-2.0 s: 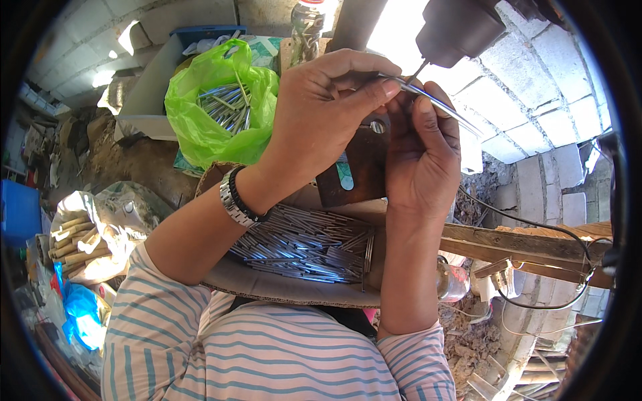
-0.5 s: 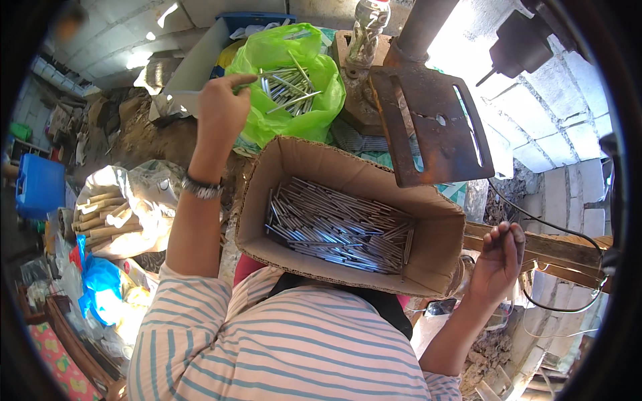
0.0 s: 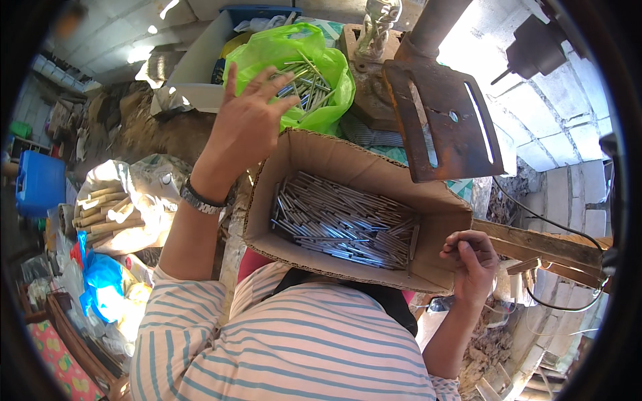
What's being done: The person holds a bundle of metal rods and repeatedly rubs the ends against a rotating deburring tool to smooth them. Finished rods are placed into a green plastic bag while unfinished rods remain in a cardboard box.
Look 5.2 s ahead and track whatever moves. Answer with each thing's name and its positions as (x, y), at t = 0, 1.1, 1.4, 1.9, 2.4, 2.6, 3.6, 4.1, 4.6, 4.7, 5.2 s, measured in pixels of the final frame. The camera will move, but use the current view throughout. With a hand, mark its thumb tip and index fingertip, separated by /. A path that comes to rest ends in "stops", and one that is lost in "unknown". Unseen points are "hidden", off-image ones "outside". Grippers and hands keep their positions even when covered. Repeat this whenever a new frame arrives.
bundle of metal rods: hidden hidden hidden (362, 221) (362, 205) (358, 205) (344, 228) (358, 233) (357, 235) (357, 231) (392, 229)
left hand: (272, 112)/(292, 94) (260, 158)/(279, 144) (255, 156)/(274, 141) (254, 162)/(268, 143) (246, 162)/(265, 143) (259, 166)/(279, 145) (332, 211)/(360, 185) (329, 208)/(341, 176) (328, 204)/(340, 175) (328, 197)/(338, 169) (370, 194)/(372, 188)
right hand: (464, 242)/(463, 235) (378, 240)/(381, 215) (345, 231)/(349, 191) (355, 242)/(355, 216) (354, 225)/(360, 220) (354, 224)/(360, 220) (326, 241)/(325, 239) (341, 240)/(338, 240) (343, 230)/(342, 231) (340, 243)/(339, 240) (365, 240)/(362, 239)

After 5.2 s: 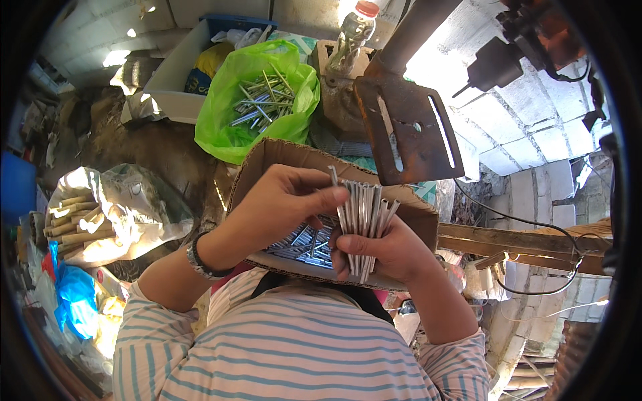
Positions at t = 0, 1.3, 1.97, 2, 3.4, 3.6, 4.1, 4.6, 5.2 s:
bundle of metal rods: (364, 229) (456, 134) stops
metal rod: (338, 198) (404, 74) stops
left hand: (343, 196)/(344, 193) (426, 88)/(421, 79) (438, 94)/(435, 90) (439, 94)/(435, 90) (440, 92)/(434, 91) (440, 93)/(436, 91) (440, 98)/(438, 95) (440, 101)/(435, 90) (437, 95)/(434, 90)
right hand: (340, 239)/(337, 240) (446, 109)/(439, 106) (454, 110)/(444, 103) (454, 109)/(444, 103) (458, 110)/(450, 107) (458, 109)/(449, 106) (453, 109)/(449, 103) (455, 104)/(444, 105) (458, 109)/(449, 105)

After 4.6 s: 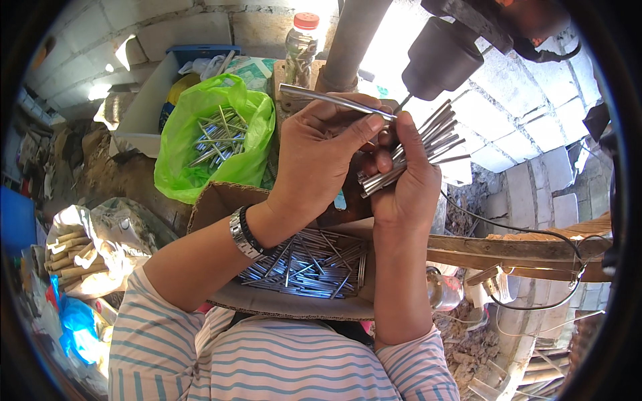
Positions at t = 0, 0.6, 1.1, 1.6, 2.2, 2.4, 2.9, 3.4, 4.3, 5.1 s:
metal rod: (339, 101) (340, 98) (340, 97) (340, 96) (340, 97) (339, 97) (339, 100) (327, 72) hidden hidden
metal rod: hidden hidden hidden hidden hidden hidden hidden hidden (407, 138) (397, 117)
left hand: (381, 121)/(378, 106) (375, 114)/(376, 107) (376, 115)/(377, 108) (375, 115)/(375, 105) (376, 115)/(377, 104) (374, 115)/(376, 102) (379, 117)/(378, 105) (338, 93)/(344, 92) (370, 152)/(364, 138) (379, 120)/(380, 105)
right hand: (408, 117)/(396, 120) (411, 123)/(401, 120) (411, 125)/(404, 122) (411, 125)/(402, 123) (412, 124)/(402, 124) (412, 124)/(402, 124) (410, 126)/(402, 123) (428, 121)/(407, 118) (424, 123)/(411, 116) (411, 125)/(408, 116)

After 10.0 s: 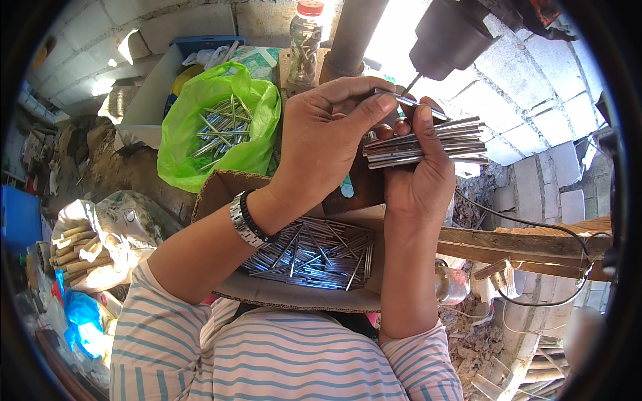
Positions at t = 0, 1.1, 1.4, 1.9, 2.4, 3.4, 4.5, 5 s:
metal rod: (412, 103) (333, 47) (218, 90) hidden hidden hidden hidden hidden
metal rod: hidden hidden hidden (417, 125) (412, 108) (416, 103) stops
left hand: (393, 102)/(391, 87) (282, 39)/(288, 35) (197, 77)/(192, 72) (377, 133)/(376, 119) (381, 107)/(386, 93) (385, 101)/(387, 85) stops
right hand: (422, 110)/(425, 104) (452, 114)/(434, 96) (459, 116)/(433, 97) (452, 114)/(433, 95) (425, 111)/(417, 100) (431, 109)/(421, 101) stops

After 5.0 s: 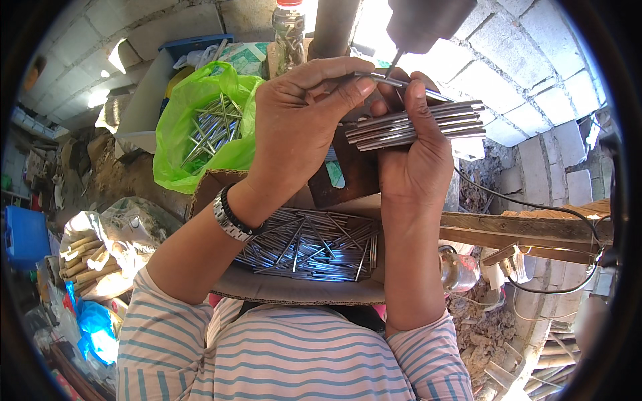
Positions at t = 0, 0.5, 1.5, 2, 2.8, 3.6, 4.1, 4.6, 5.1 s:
metal rod: (403, 85) (402, 87) (405, 85) (406, 85) (406, 86) (405, 86) (356, 50) hidden hidden
left hand: (370, 88)/(367, 63) (373, 85)/(371, 72) (372, 83)/(376, 70) (373, 83)/(373, 69) (374, 81)/(377, 70) (372, 82)/(373, 69) (287, 42)/(289, 33) (224, 73)/(217, 64) (360, 112)/(355, 103)
right hand: (420, 87)/(414, 79) (413, 89)/(408, 78) (420, 89)/(413, 82) (420, 89)/(412, 80) (422, 89)/(412, 82) (415, 89)/(412, 78) (432, 87)/(415, 76) (447, 90)/(417, 74) (442, 87)/(414, 73)

